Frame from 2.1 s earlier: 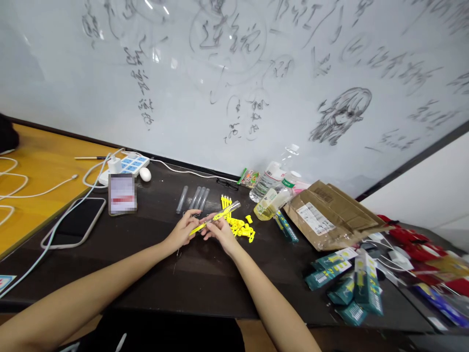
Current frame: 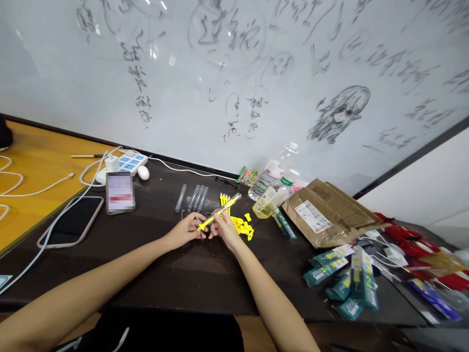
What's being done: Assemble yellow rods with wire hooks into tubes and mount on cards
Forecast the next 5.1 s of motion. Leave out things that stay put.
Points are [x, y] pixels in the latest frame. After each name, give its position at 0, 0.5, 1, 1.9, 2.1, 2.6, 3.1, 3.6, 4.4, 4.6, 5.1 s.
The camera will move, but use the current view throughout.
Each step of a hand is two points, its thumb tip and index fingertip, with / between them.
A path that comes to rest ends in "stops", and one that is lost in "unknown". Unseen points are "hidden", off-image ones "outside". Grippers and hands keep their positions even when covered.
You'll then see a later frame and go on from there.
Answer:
yellow rod in clear tube with wire hook: [220, 211] [218, 212] [218, 211] [221, 211] [222, 210] [220, 211] [221, 211] [222, 213] [207, 202] [207, 207] [203, 208]
left hand: [205, 234]/[204, 223] [205, 237]/[200, 225] [204, 236]/[199, 229] [207, 234]/[203, 235] [206, 233]/[201, 237] [205, 232]/[203, 239] [204, 229]/[202, 236] [204, 223]/[199, 228] [187, 207]/[184, 218] [187, 207]/[182, 220] [183, 207]/[178, 218]
right hand: [214, 215]/[215, 215] [209, 220]/[208, 219] [208, 220]/[207, 220] [212, 218]/[211, 218] [211, 218]/[211, 218] [210, 220]/[210, 220] [206, 223]/[209, 219] [206, 221]/[208, 217] [233, 216]/[230, 215] [230, 219]/[229, 217] [228, 222]/[224, 221]

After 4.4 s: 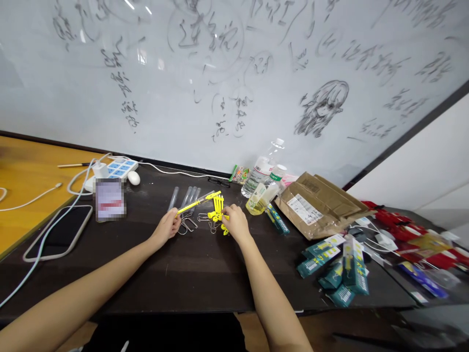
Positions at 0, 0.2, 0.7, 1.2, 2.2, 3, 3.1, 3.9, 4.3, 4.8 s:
yellow rod in clear tube with wire hook: [198, 202] [198, 207] [195, 209] stops
right hand: [226, 215]/[223, 214] [223, 218]/[222, 216] [222, 221]/[217, 220] [217, 220]/[215, 221] [219, 208]/[219, 206] [218, 209]/[218, 208] [217, 210]/[218, 209] [217, 210]/[217, 206] [230, 212]/[227, 210] [222, 218]/[221, 217]

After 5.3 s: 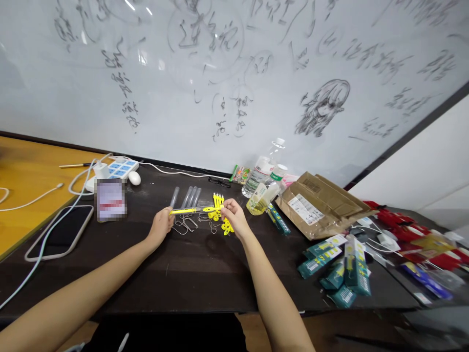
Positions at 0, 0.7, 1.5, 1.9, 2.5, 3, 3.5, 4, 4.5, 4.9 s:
left hand: [173, 210]/[168, 219] [173, 210]/[168, 219] [173, 211]/[169, 220] [173, 210]/[169, 219] [172, 210]/[168, 219] [173, 211]/[169, 219] [173, 209]/[168, 219] [174, 208]/[170, 220] [176, 208]/[172, 221] [179, 208]/[178, 220]
right hand: [222, 209]/[224, 207] [223, 209]/[225, 208] [213, 218]/[209, 217] [225, 205]/[227, 206] [226, 205]/[229, 206] [222, 207]/[225, 208] [219, 209]/[224, 208] [217, 210]/[218, 205] [217, 210]/[218, 206] [221, 207]/[222, 204]

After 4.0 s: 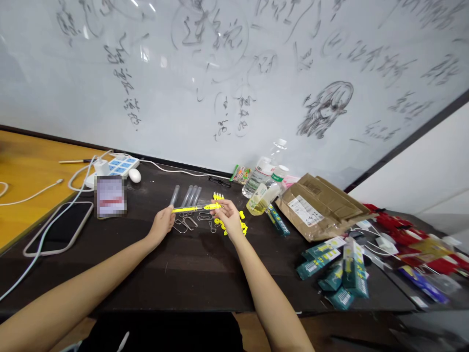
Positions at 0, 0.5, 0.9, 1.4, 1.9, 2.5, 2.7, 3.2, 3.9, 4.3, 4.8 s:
yellow rod in clear tube with wire hook: [195, 208] [196, 210] [197, 210] [201, 211] [203, 216] [199, 210] [199, 211] [199, 213] [199, 213] stops
left hand: [173, 206]/[169, 219] [175, 206]/[171, 219] [179, 207]/[177, 219] [183, 212]/[181, 225] [192, 223]/[195, 229] [186, 217]/[192, 222] [186, 217]/[191, 222] [186, 218]/[190, 225] [184, 218]/[176, 228] [184, 217]/[176, 228] [181, 212]/[174, 227]
right hand: [217, 210]/[218, 204] [217, 209]/[218, 205] [220, 207]/[222, 203] [220, 207]/[221, 204] [223, 205]/[222, 202] [223, 222]/[221, 218] [223, 219]/[221, 219] [225, 206]/[225, 205] [223, 207]/[223, 205] [222, 207]/[222, 206] [221, 207]/[223, 211]

